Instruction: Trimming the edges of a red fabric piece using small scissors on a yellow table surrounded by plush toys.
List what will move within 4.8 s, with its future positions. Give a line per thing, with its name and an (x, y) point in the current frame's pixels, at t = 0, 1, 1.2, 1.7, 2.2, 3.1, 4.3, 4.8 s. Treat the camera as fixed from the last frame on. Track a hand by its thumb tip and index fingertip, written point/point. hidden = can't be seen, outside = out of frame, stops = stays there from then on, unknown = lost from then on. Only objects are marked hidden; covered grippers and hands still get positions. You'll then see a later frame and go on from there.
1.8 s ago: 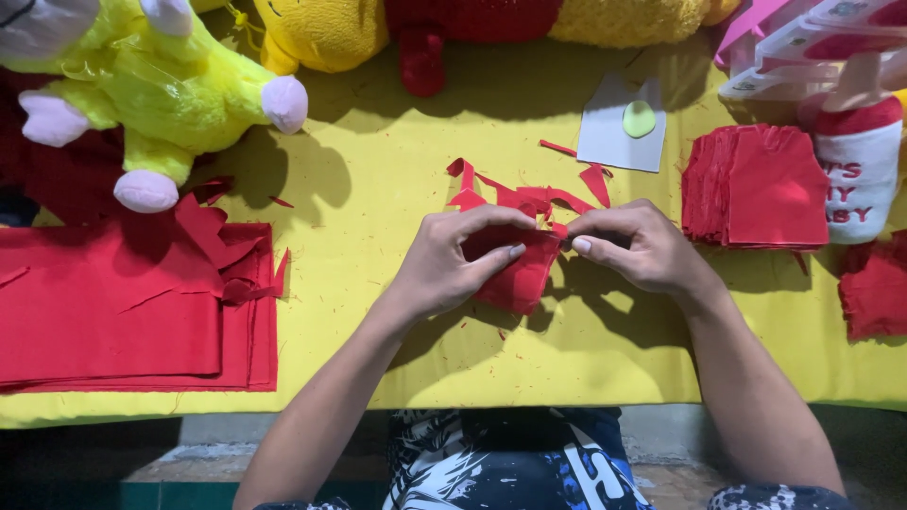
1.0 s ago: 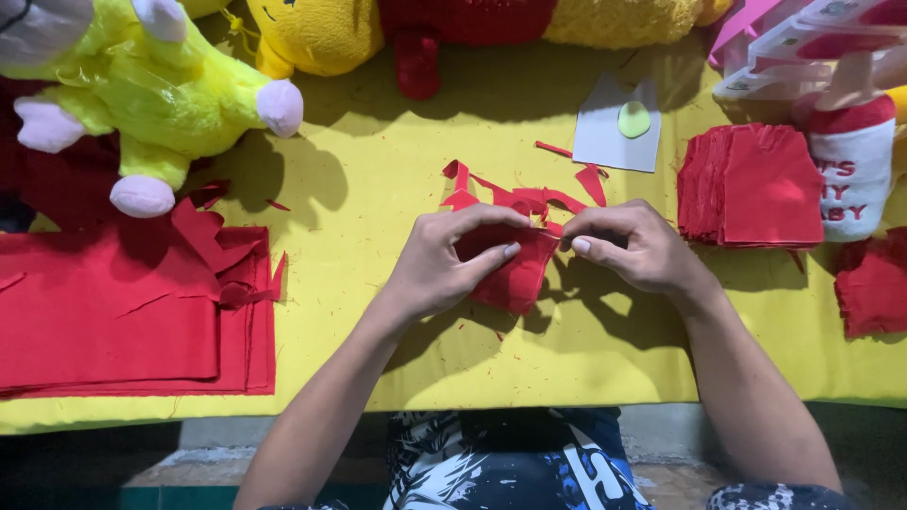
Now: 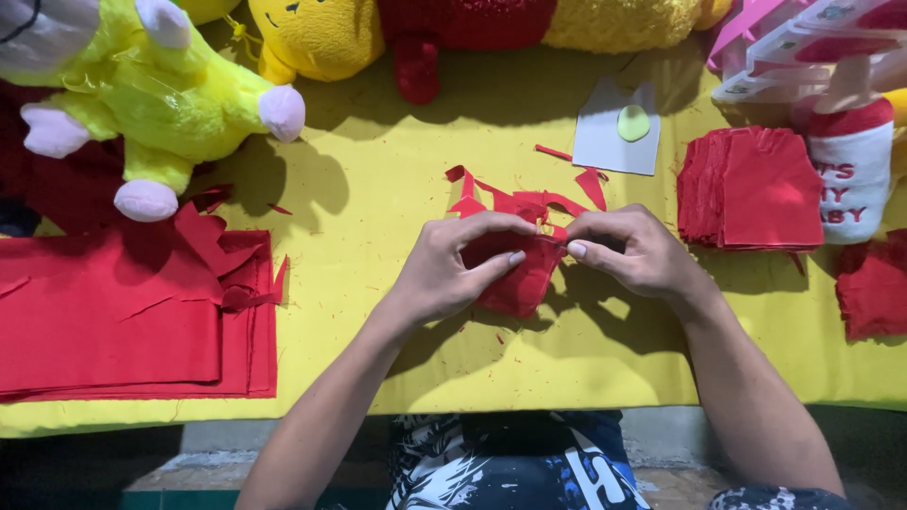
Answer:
small red fabric piece: (516, 276) (516, 277) (516, 276) (520, 261) (522, 246) (518, 279) stops
small black scissors: (587, 242) (585, 242) (586, 241) (597, 238) (607, 225) (600, 239) (584, 226) (588, 229)
left hand: (526, 255)/(536, 228) (523, 255)/(538, 232) (521, 256)/(536, 232) (514, 242)/(527, 200) (532, 268)/(538, 188) (532, 261)/(537, 238) stops
right hand: (567, 245)/(559, 252) (568, 246)/(561, 256) (568, 244)/(564, 258) (586, 236)/(572, 247) (555, 242)/(550, 225) (546, 274)/(538, 247) (566, 247)/(552, 234) (580, 245)/(567, 236)

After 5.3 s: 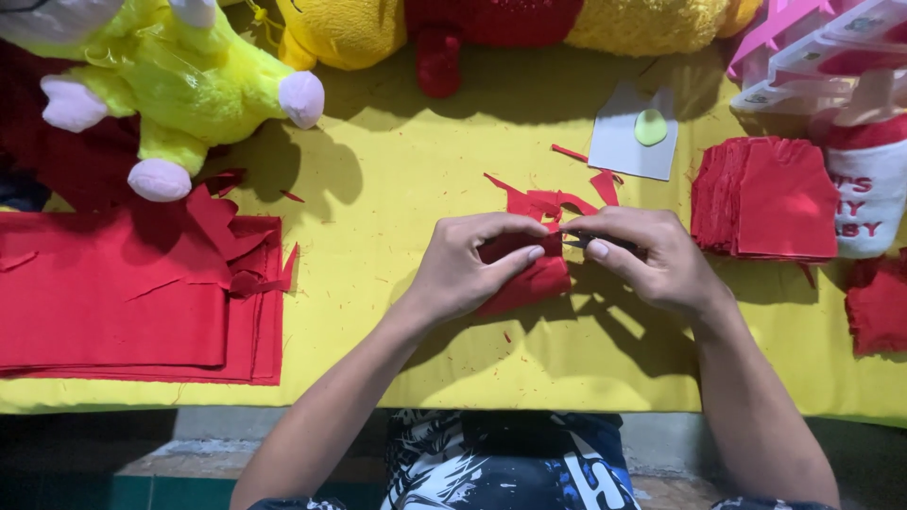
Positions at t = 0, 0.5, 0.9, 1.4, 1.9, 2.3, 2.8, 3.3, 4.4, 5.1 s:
small black scissors: (591, 242) (594, 247) (592, 248) (592, 249) (593, 251) (593, 252) (598, 253) (609, 257) stops
left hand: (539, 252)/(547, 232) (538, 254)/(549, 233) (536, 254)/(550, 234) (535, 258)/(550, 240) (538, 262)/(553, 244) (539, 264)/(556, 245) (543, 267)/(561, 247) (544, 273)/(562, 254) stops
right hand: (589, 242)/(564, 227) (582, 253)/(567, 236) (584, 256)/(573, 243) (583, 257)/(572, 245) (583, 256)/(573, 247) (584, 255)/(572, 250) (584, 257)/(572, 253) (583, 262)/(573, 262) (582, 264)/(571, 263) (579, 267)/(577, 273)

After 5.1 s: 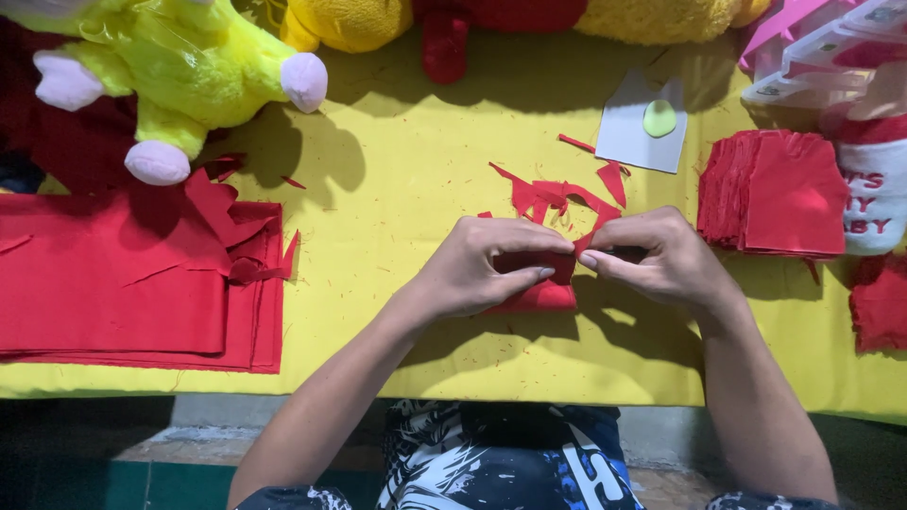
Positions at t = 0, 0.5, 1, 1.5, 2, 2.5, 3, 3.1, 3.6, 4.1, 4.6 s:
small red fabric piece: (536, 285) (537, 285) (536, 287) (537, 287) (538, 286) (538, 287) (537, 285) (538, 285) (538, 272) (534, 268) (542, 262)
small black scissors: (614, 254) (613, 255) (610, 256) (609, 256) (610, 255) (609, 255) (606, 255) (607, 254) (632, 229) (611, 228) (620, 215)
left hand: (550, 271)/(570, 251) (552, 272)/(572, 252) (553, 273)/(573, 253) (554, 274)/(573, 251) (554, 274)/(574, 251) (555, 272)/(577, 245) (555, 272)/(576, 241) (555, 272)/(577, 239) (523, 260)/(554, 176) (515, 254)/(545, 195) (527, 228)/(524, 208)
right hand: (585, 260)/(583, 265) (585, 261)/(579, 265) (581, 264)/(577, 266) (577, 262)/(577, 267) (576, 262)/(576, 266) (576, 259)/(578, 264) (575, 261)/(580, 271) (576, 260)/(583, 269) (613, 219)/(592, 216) (566, 250)/(568, 249) (577, 234)/(579, 232)

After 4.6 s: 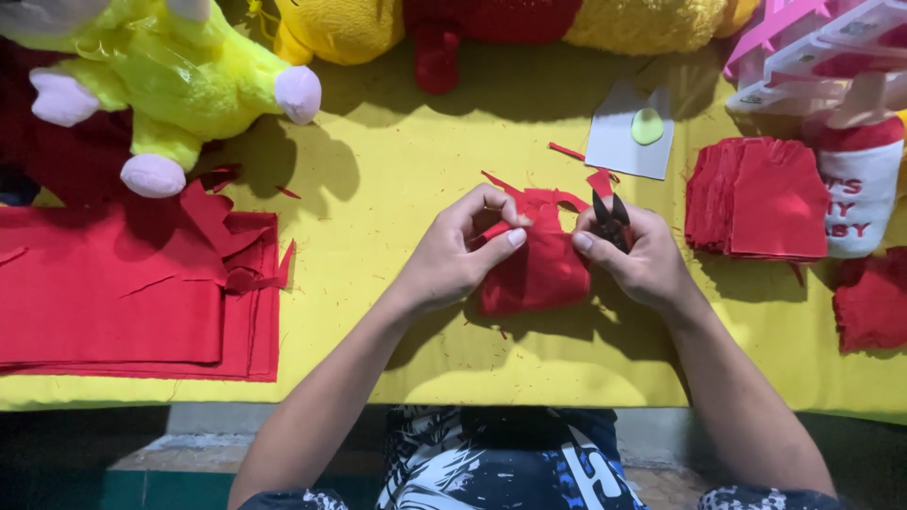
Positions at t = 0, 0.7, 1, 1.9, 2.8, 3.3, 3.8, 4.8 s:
small red fabric piece: (536, 269) (533, 283) (533, 282) (537, 281) (534, 285) (535, 293) stops
small black scissors: (611, 222) (606, 232) (608, 236) (596, 237) (589, 245) (590, 256) stops
left hand: (521, 236)/(517, 218) (544, 257)/(550, 239) (546, 257)/(549, 235) (543, 249)/(550, 232) (546, 249)/(552, 233) (551, 266)/(558, 248) stops
right hand: (570, 241)/(572, 239) (565, 256)/(572, 251) (572, 253)/(579, 255) (586, 250)/(573, 226) stops

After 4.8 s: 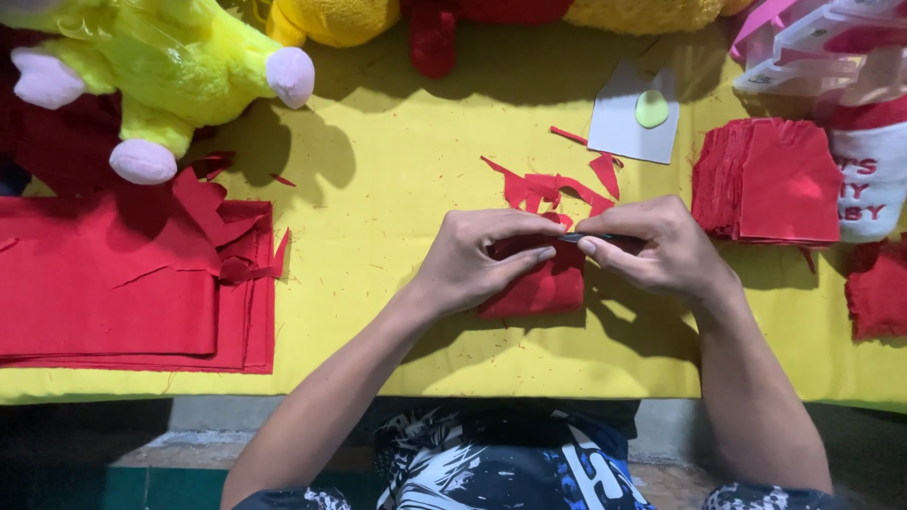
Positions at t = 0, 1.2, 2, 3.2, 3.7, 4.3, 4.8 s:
small red fabric piece: (536, 279) (536, 282) (537, 285) (539, 280) (546, 288) (552, 249) (530, 236)
small black scissors: (594, 239) (593, 243) (594, 245) (612, 232) (593, 236) (608, 194) (575, 163)
left hand: (553, 252)/(562, 232) (553, 256)/(565, 237) (555, 259)/(567, 240) (559, 258)/(564, 195) (564, 269)/(561, 171) (529, 226)/(515, 177) (534, 207)/(520, 211)
right hand: (586, 241)/(569, 235) (584, 243)/(566, 243) (577, 244)/(558, 243) (598, 237)/(579, 227) (560, 248)/(537, 221) (589, 213)/(586, 209) (554, 181)/(552, 175)

